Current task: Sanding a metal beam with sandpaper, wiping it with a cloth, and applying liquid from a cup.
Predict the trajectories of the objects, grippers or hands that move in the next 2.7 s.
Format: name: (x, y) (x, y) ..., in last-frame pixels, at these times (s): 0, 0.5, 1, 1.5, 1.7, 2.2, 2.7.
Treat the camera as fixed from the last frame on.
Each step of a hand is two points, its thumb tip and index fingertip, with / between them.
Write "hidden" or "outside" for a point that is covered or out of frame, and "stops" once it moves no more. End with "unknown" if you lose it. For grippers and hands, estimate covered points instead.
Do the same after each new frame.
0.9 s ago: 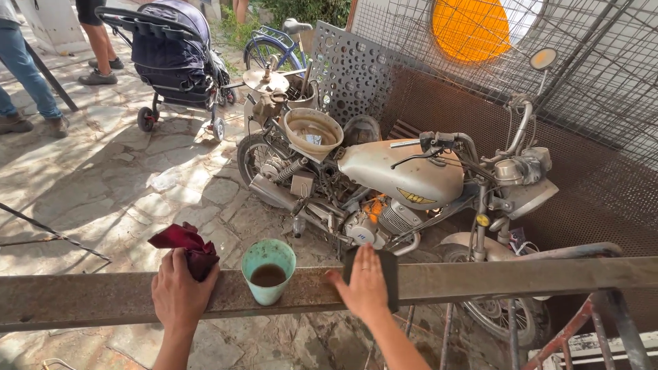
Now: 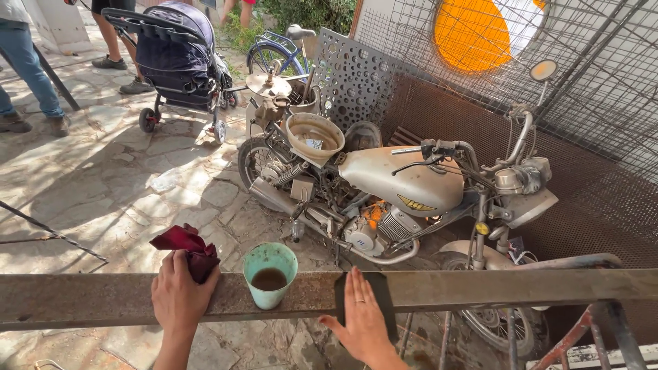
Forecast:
black sandpaper sheet: (367, 304) (397, 298) (377, 286) (353, 283) (388, 290) (362, 281) (352, 304)
right hand: (325, 308)/(355, 268) (349, 292)/(380, 261) (342, 280)/(373, 253) (321, 290)/(351, 255) (347, 284)/(378, 256) (324, 278)/(356, 251) (315, 305)/(347, 266)

